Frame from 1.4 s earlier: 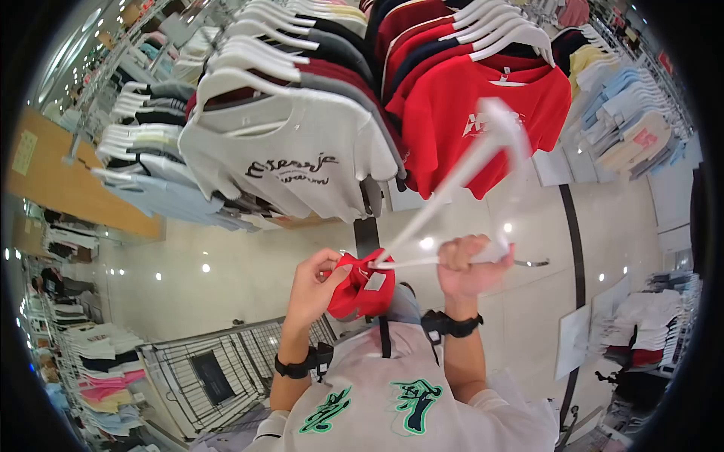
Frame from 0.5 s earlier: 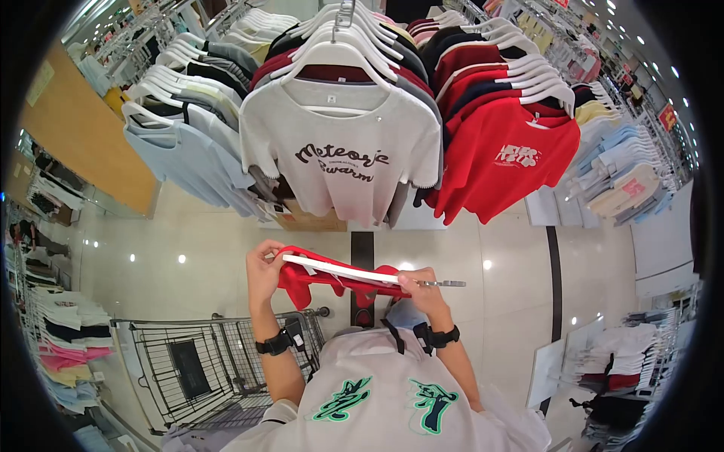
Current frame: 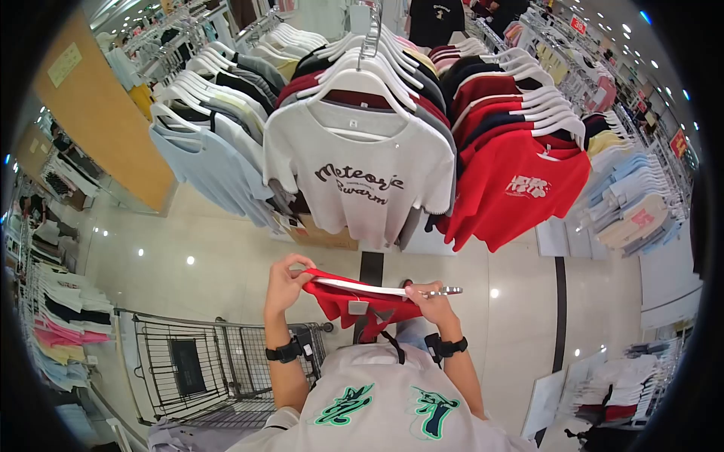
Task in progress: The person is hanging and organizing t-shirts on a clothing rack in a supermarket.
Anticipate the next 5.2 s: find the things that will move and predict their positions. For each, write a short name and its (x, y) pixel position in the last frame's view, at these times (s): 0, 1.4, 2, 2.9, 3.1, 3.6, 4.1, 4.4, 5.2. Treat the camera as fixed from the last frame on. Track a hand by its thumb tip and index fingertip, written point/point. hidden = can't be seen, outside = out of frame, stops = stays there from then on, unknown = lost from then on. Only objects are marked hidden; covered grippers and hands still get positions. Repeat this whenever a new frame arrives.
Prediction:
red t-shirt with girl print: (356, 303) (382, 318) (397, 312) (362, 281) (365, 259) (356, 196) (362, 181) (361, 173) (369, 173)
white plastic hanger: (379, 290) (383, 302) (411, 278) (376, 204) (372, 153) (359, 91) (363, 86) stops
left hand: (312, 271)/(313, 263) (351, 288)/(346, 281) (355, 269)/(355, 264) (311, 223)/(305, 227) (304, 178)/(299, 183) (295, 109)/(290, 122) (349, 88)/(341, 85) (353, 83)/(336, 82) (351, 83)/(332, 89)
right hand: (406, 287)/(406, 293) (391, 299)/(392, 309) (439, 268)/(434, 282) (439, 232)/(440, 223) (438, 193)/(440, 184) (421, 132)/(420, 124) (394, 105)/(402, 115) stops

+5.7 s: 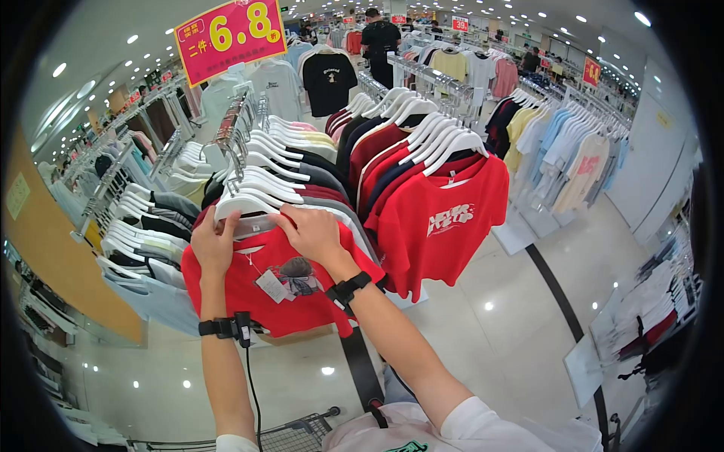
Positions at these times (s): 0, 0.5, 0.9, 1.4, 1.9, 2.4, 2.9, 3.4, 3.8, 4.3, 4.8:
red t-shirt with girl print: (277, 282) (277, 284) (275, 284) (257, 285) (259, 285) (258, 283) (261, 282) (273, 275) (271, 289) (278, 287) (275, 269)
white plastic hanger: (241, 206) (242, 208) (238, 207) (235, 206) (242, 202) (241, 201) (250, 200) (275, 190) (274, 217) (286, 214) (270, 198)
metal shopping cart: (283, 440) (283, 440) (283, 440) (283, 440) outside outside (149, 445) (130, 393) (128, 337) (106, 326) (81, 366)
left hand: (237, 207)/(223, 215) (239, 211)/(222, 208) (230, 219)/(219, 210) (241, 427)/(226, 427) (278, 417)/(251, 422) (268, 406)/(258, 399) (247, 393)/(239, 387) (231, 383)/(224, 376) (221, 382)/(213, 375) (207, 387)/(197, 380) (196, 399)/(185, 393)
right hand: (273, 213)/(286, 215) (274, 211)/(286, 212) (273, 209)/(287, 213) (267, 214)/(275, 218) (273, 214)/(280, 211) (272, 212)/(282, 212) (273, 211)/(289, 216) (289, 206)/(300, 212) (283, 218)/(295, 223) (290, 223)/(302, 229) (283, 227)/(295, 234)

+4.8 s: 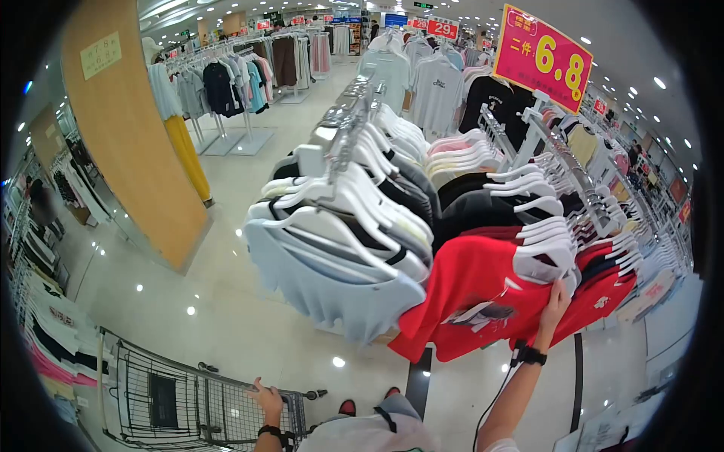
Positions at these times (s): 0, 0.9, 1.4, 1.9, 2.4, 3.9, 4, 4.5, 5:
metal shopping cart: (201, 407) (189, 412) (194, 402) (194, 413) (200, 420) (180, 415) (184, 418) stops
light blue t-shirt: (328, 285) (328, 285) (282, 272) (275, 290) (282, 314) (277, 302) (279, 306) (282, 306) (283, 299)
white plastic hanger: (313, 220) (313, 220) (293, 213) (283, 217) (290, 234) stops
left hand: (272, 389)/(258, 377) (268, 400)/(256, 381) (277, 404)/(263, 392) (280, 404)/(266, 390) (282, 397)/(265, 389) (257, 390)/(241, 382) (256, 390)/(239, 377) (253, 396)/(239, 379) (250, 395)/(235, 377)
right hand: (556, 285)/(550, 291) (358, 286)/(379, 264) (324, 261)/(336, 267) (324, 267)/(336, 278) (335, 286)/(345, 296) (327, 282)/(340, 294) stops

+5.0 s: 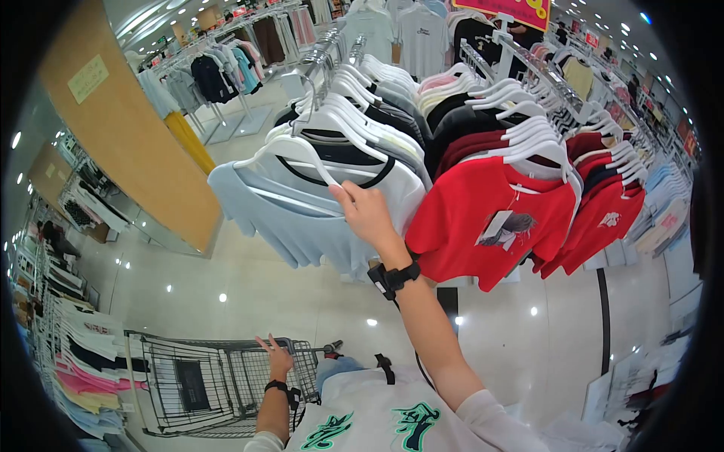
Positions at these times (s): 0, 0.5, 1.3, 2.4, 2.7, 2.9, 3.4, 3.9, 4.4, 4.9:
light blue t-shirt: (300, 226) (294, 228) (303, 229) (403, 337) (394, 322) (394, 306) (368, 308) (361, 327) (362, 336) (341, 360)
white plastic hanger: (291, 148) (290, 148) (297, 145) (403, 296) (412, 282) (407, 272) (414, 275) (470, 263) (441, 253) (336, 142)
left hand: (284, 345)/(268, 330) (280, 347)/(263, 329) (288, 343)/(270, 326) (361, 308)/(353, 307) (369, 292)/(359, 290) (368, 285)/(363, 279) (330, 288)/(335, 284) (305, 289)/(308, 294) (333, 310)/(331, 315) (321, 331)/(319, 336)
right hand: (334, 186)/(346, 199) (332, 184)/(343, 197) (348, 174)/(360, 186) (436, 314)/(442, 318) (409, 290)/(421, 279) (406, 257)/(413, 263) (420, 256)/(423, 265) (491, 264)/(473, 270) (462, 241)/(445, 245) (329, 121)/(349, 149)

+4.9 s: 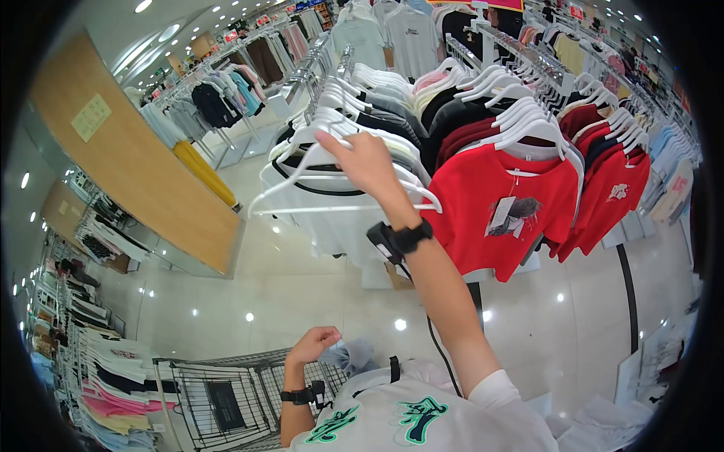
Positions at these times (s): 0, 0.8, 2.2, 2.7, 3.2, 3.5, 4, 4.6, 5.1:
light blue t-shirt: (351, 356) (350, 350) (273, 391) stops
white plastic hanger: (328, 153) (312, 142) (296, 146) (298, 146) (304, 148) (311, 149) (319, 151) (314, 155) (302, 166)
left hand: (339, 335)/(338, 340) (334, 352)/(316, 346) (213, 326)/(213, 324) (261, 141)/(259, 140) (287, 147)/(287, 159) (292, 149)/(293, 159) (296, 149)/(301, 156) (289, 153)/(295, 163) (256, 160)/(264, 171)
right hand: (318, 135)/(343, 158) (289, 136)/(312, 151) (284, 134)/(304, 146) (285, 136)/(302, 146) (289, 139)/(314, 152) (301, 141)/(321, 148) (385, 151)/(386, 149) (337, 164)/(359, 177) (330, 171)/(346, 188)

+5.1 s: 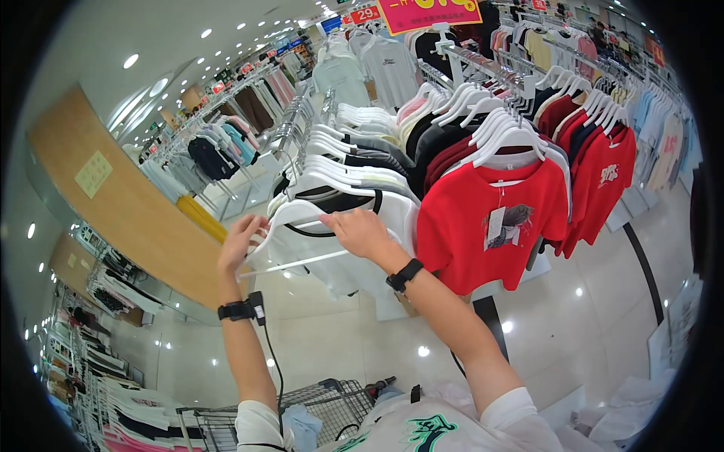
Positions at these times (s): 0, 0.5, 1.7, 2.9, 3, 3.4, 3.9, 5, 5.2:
white plastic hanger: (299, 212) (295, 215) (291, 216) (296, 198) (307, 201) stops
white t-shirt with black trim: (345, 254) (345, 254) (334, 257) (378, 379) (374, 377) (385, 353) (409, 353) (414, 339) (423, 344)
white plastic hanger: (313, 181) (313, 181) (307, 179) (368, 361) (363, 355) (390, 322) (415, 321) (488, 291) (501, 284)
left hand: (256, 212)/(265, 221) (259, 249)/(255, 235) (274, 208)/(267, 207) (346, 373)/(333, 374) (342, 369)/(330, 371) (359, 336)/(346, 335) (358, 346)/(356, 338) (344, 319)/(347, 322) (361, 323)/(362, 326)
right hand: (323, 215)/(341, 228) (322, 215)/(335, 228) (317, 219)/(334, 236) (354, 222)/(356, 204) (375, 242)/(376, 225) (391, 323)/(402, 319) (415, 312)/(422, 315) (509, 288)/(492, 314) (515, 281)/(496, 309)

